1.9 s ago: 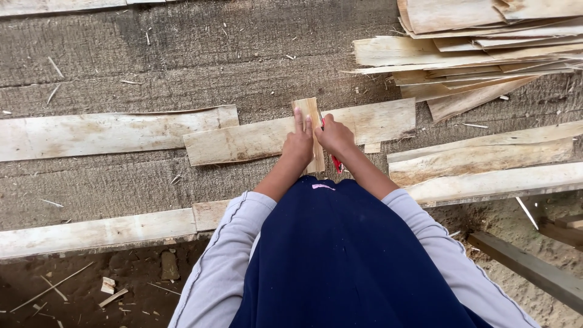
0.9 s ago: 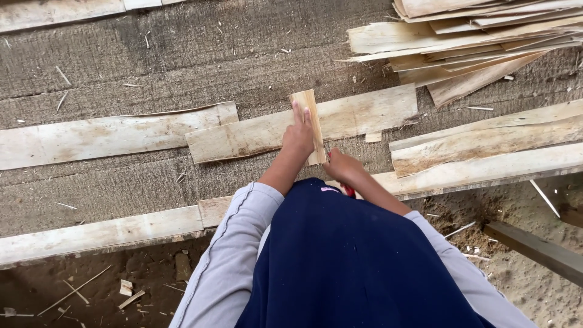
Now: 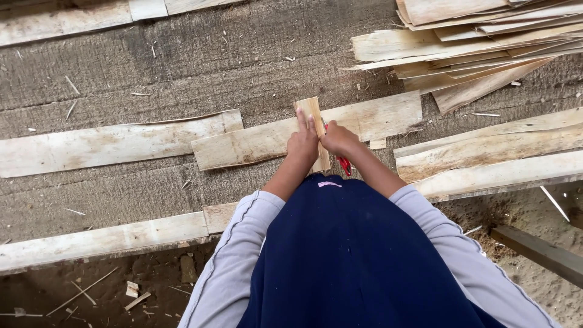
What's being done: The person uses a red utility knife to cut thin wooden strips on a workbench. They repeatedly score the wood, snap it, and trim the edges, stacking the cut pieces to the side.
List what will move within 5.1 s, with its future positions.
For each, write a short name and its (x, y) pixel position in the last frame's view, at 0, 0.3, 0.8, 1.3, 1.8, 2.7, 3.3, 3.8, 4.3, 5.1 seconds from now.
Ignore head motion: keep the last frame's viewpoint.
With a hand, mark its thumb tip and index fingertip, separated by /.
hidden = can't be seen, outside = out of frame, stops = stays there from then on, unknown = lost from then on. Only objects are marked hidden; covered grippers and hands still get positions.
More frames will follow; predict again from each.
red utility knife: (343, 161) (348, 183) (355, 194) (405, 124) (437, 118) (336, 139) (356, 137) (363, 168) (434, 164) (466, 82)
small wooden guide block: (314, 128) (314, 130) (316, 130) (315, 133) (315, 133) (321, 119) (339, 124) (346, 108) stops
pale veneer strip: (255, 144) (253, 143) (254, 142) (252, 143) (251, 139) (254, 135) (268, 130) (328, 115) (398, 119) (452, 142)
short veneer piece: (375, 117) (375, 117) (375, 117) (370, 119) (379, 122) (234, 89) stops
left hand: (310, 150)/(310, 119) (310, 150)/(310, 119) (312, 148)/(312, 120) (311, 143)/(310, 121) (310, 145)/(309, 119) (286, 156)/(282, 127) (290, 142)/(293, 140) (357, 153)/(363, 138) (381, 129)/(371, 113) (411, 124)/(417, 117)
right hand: (319, 137)/(329, 132) (323, 156)/(333, 151) (331, 173)/(339, 171) (398, 128)/(408, 121) (424, 128)/(434, 117) (321, 155)/(342, 139) (341, 137)/(352, 138) (362, 136)/(366, 145) (450, 136)/(451, 143) (454, 79)/(457, 77)

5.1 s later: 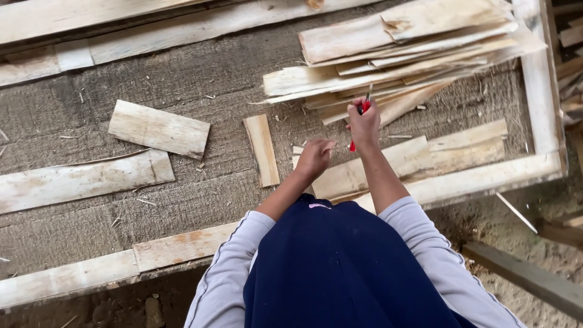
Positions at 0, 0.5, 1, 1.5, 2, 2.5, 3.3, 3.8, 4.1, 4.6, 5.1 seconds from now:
red utility knife: (363, 109) (339, 87) (341, 84) (325, 138) (294, 161) (285, 159) (272, 182) (295, 186) (302, 199) (307, 177) (324, 181)
small wooden guide block: (261, 150) (261, 150) (261, 150) (261, 150) (261, 150) (261, 150) (263, 165) (289, 157) (316, 158) (300, 142) (313, 145)
long pale veneer strip: (364, 80) (379, 53) (389, 35) (353, 79) (307, 112) (311, 125) (230, 155) (225, 154) (219, 155) (195, 171) (198, 174)
left hand: (330, 149)/(336, 142) (320, 101)/(326, 91) (318, 75)/(326, 74) (285, 121)/(288, 122) (247, 150)/(254, 147) (217, 176)/(259, 172) (206, 177)/(211, 180) (196, 179)/(199, 184) (188, 181)/(194, 181) (207, 175)/(208, 183) (245, 175)/(235, 145)
right hand: (351, 107)/(355, 105) (333, 63)/(343, 61) (342, 55)/(350, 51) (317, 117)/(327, 117) (289, 132)/(298, 139) (273, 150)/(279, 138) (257, 187)/(275, 173) (285, 174)/(293, 170) (301, 183)/(311, 181) (296, 170)/(302, 171) (311, 173)/(318, 174)

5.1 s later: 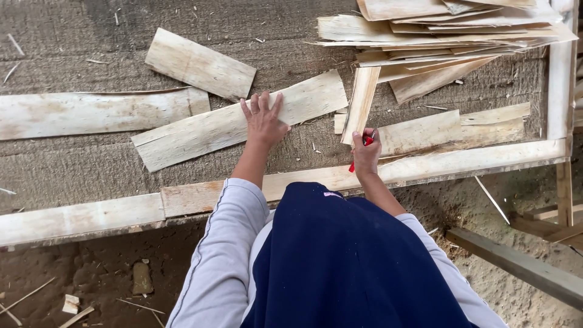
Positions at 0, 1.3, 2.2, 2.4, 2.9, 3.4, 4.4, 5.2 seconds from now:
red utility knife: (367, 141) (336, 136) (342, 134) (338, 138) (324, 140) (325, 137) (329, 122) (326, 112)
small wooden guide block: (361, 105) (319, 105) (308, 110) stops
long pale veneer strip: (240, 121) (209, 127) (216, 123) stops
left hand: (286, 128)/(280, 96) (295, 133)/(301, 107) (301, 141)/(302, 110) (301, 142)/(305, 112) (302, 142)/(305, 112) (302, 142)/(307, 111) stops
right hand: (355, 132)/(361, 134) (322, 135)/(328, 121) (329, 137)/(336, 128) (324, 140)/(330, 133) (313, 146)/(318, 137) (313, 142)/(317, 142) (321, 124)/(327, 121) (317, 126)/(325, 112)

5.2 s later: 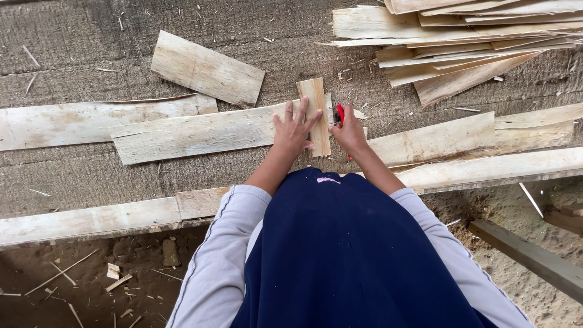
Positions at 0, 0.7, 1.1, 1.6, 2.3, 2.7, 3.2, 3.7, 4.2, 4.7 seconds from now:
red utility knife: (339, 116) (333, 116) (349, 110) (331, 111) (336, 145) (339, 168) (337, 125) (339, 142) (342, 172) (340, 146)
right hand: (329, 131)/(338, 115) (332, 129)/(334, 118) (337, 109)/(346, 107) (322, 114)/(333, 111) (325, 134)/(334, 128) (326, 153)/(335, 150) (326, 128)/(336, 126) (321, 115)/(333, 111) (328, 149)/(336, 146) (332, 140)/(339, 137)

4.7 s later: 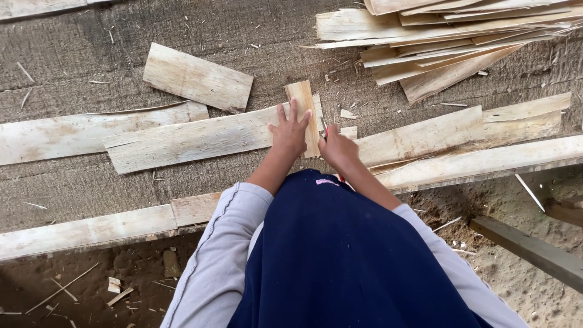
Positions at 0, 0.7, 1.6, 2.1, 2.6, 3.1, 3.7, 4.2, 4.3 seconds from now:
red utility knife: (329, 146) (331, 158) (326, 136) (340, 132) (319, 124) (313, 155) (333, 136) (334, 136) (344, 129)
small wooden guide block: (304, 118) (300, 118) (296, 146) (307, 144) (313, 158) (313, 158) (313, 158) (313, 158) (319, 153)
long pale veneer strip: (213, 137) (212, 138) (204, 139) (209, 142) (207, 108) (291, 75) (286, 98) (237, 138) (219, 142)
left hand: (298, 145)/(308, 115) (298, 144)/(309, 114) (281, 140)/(285, 115) (276, 120)/(276, 110) (296, 134)/(303, 125) (277, 105)/(259, 87) (240, 107)/(243, 107) (265, 105)/(260, 112) (256, 105)/(250, 113)
right hand: (320, 140)/(328, 137) (314, 139)/(324, 133) (318, 146)/(326, 145) (325, 140)/(329, 140) (309, 136)/(310, 127) (297, 155)/(298, 149) (322, 119)/(327, 100) (320, 139)/(321, 135) (326, 137)/(336, 132)

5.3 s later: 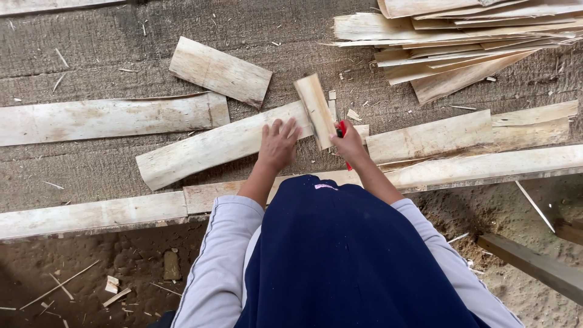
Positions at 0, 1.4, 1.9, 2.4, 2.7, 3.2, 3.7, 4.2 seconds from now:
red utility knife: (343, 131) (335, 135) (323, 139) (321, 142) (321, 143) (343, 138) stops
small wooden guide block: (317, 110) (332, 94) (334, 87) (328, 96) (333, 98) (341, 112) (342, 114) (346, 112)
left hand: (290, 147)/(300, 130) (314, 134)/(305, 106) (301, 141)/(302, 106) (296, 144)/(308, 112) (298, 140)/(309, 111) (310, 150)/(319, 121) (321, 149)/(319, 119) (318, 149)/(319, 119)
right hand: (329, 138)/(334, 129) (324, 144)/(333, 131) (310, 150)/(330, 121) (310, 154)/(333, 122) (311, 153)/(333, 122) (339, 147)/(343, 131) (331, 148)/(336, 144) (332, 149)/(337, 146)

